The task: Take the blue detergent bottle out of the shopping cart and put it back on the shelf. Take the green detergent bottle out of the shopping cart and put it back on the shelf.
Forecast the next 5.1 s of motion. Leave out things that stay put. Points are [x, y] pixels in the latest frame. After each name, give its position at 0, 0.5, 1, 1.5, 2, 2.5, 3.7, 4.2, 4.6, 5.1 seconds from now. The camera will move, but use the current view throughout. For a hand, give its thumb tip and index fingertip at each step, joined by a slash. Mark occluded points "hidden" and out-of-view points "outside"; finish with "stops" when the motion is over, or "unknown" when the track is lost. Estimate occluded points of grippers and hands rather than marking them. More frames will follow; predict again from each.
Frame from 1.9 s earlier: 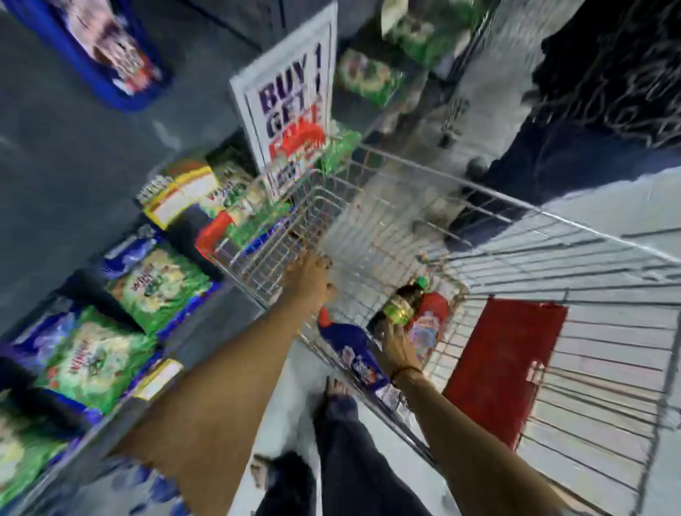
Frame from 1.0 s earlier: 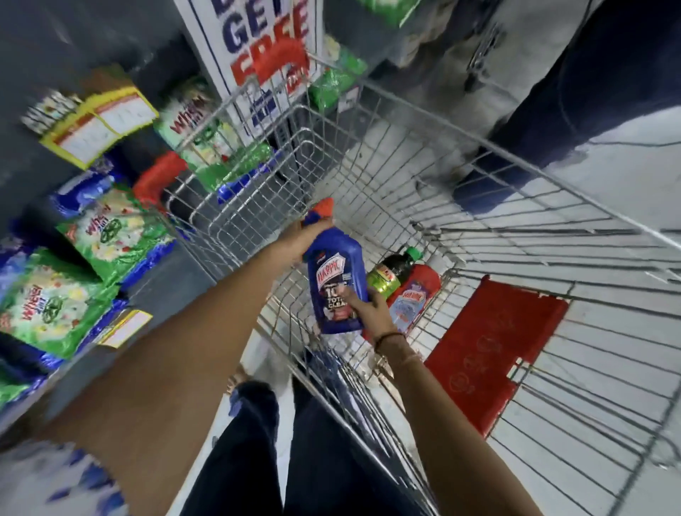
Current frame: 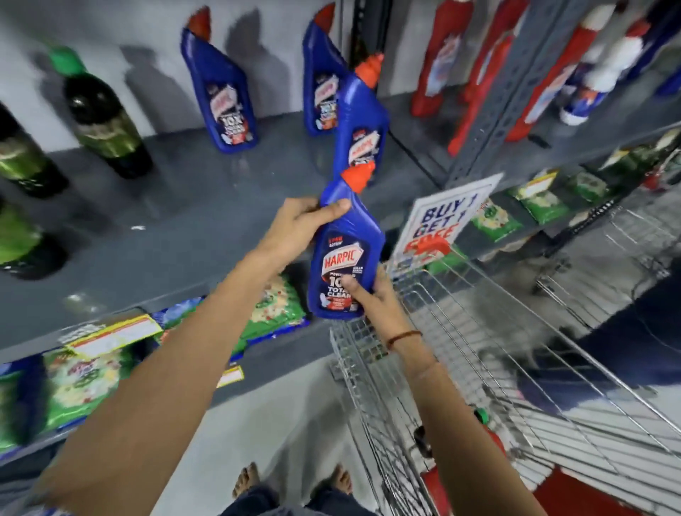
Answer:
blue Harpic bottle with orange cap: [345, 253] [256, 151] stops
dark Sunny bottle with green cap and label: [428, 438] [428, 438] [428, 438] [428, 438] [437, 429] [440, 389] [183, 244] [140, 191] [135, 202] [135, 202]
left hand: [346, 207]/[348, 215] [240, 109]/[248, 113] [264, 187]/[254, 182] [441, 389]/[436, 386] [436, 409]/[429, 417] [472, 363]/[471, 374] [141, 236]/[141, 214] [99, 191]/[89, 151] [89, 203]/[57, 186] [421, 367]/[425, 354]
right hand: [342, 283]/[347, 264] [261, 181]/[275, 152] [348, 228]/[356, 216] [439, 441]/[440, 456] [428, 416]/[439, 440] [435, 407]/[449, 405] [150, 314]/[187, 272] [111, 247]/[145, 206] [173, 250]/[197, 214] [450, 416]/[461, 416]

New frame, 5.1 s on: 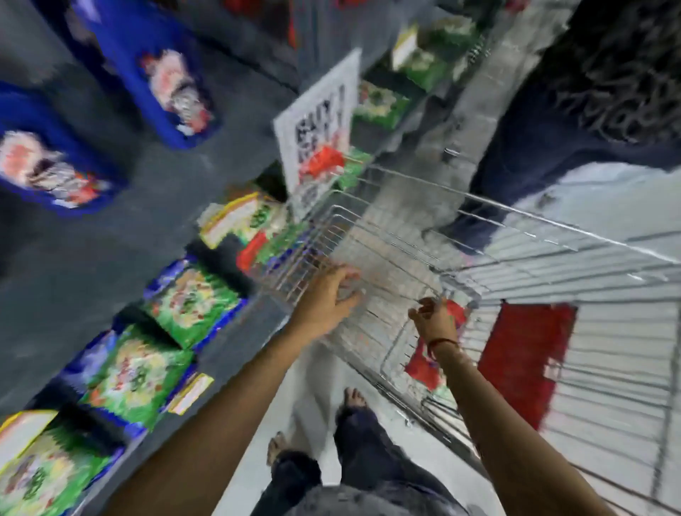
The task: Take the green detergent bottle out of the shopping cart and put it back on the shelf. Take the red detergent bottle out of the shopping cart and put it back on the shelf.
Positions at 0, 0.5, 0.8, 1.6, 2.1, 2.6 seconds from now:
red Harpic bottle with white cap: [434, 347] [445, 334] [442, 335] [425, 317] [425, 272] [320, 237]
left hand: [360, 293]/[359, 279] [408, 328]/[403, 320] [418, 323]/[414, 322] [419, 313]/[415, 320] [415, 272]/[413, 273] [299, 253]/[308, 245]
right hand: [407, 315]/[417, 310] [426, 356]/[429, 358] [429, 349]/[436, 363] [401, 343]/[422, 340] [400, 319]/[420, 297] [310, 313]/[325, 268]

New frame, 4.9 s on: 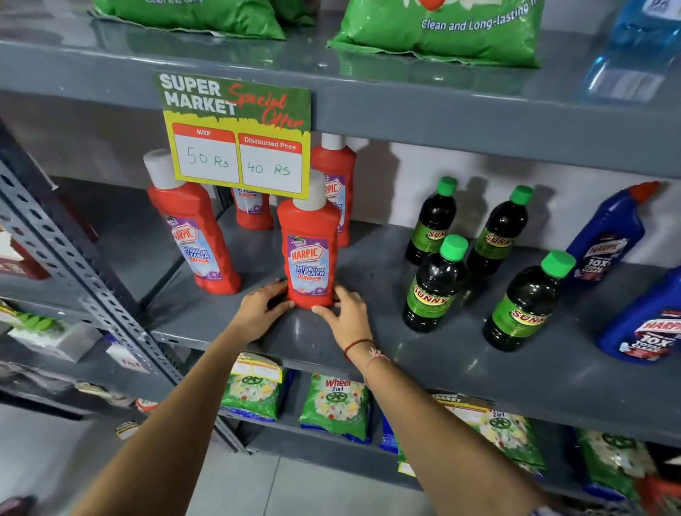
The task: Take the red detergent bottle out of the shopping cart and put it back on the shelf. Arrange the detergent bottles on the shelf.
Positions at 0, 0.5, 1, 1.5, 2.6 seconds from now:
dark Sunny bottle with green cap and label: [525, 304] [525, 304] [525, 304] [525, 305] [502, 302]
left hand: [294, 304]/[293, 286] [298, 307]/[292, 285] [353, 350]/[355, 342] [497, 347]/[482, 313] [619, 355]/[601, 324]
right hand: [313, 308]/[327, 289] [314, 308]/[329, 288] [449, 363]/[454, 356] [508, 353]/[532, 325] [643, 357]/[664, 333]

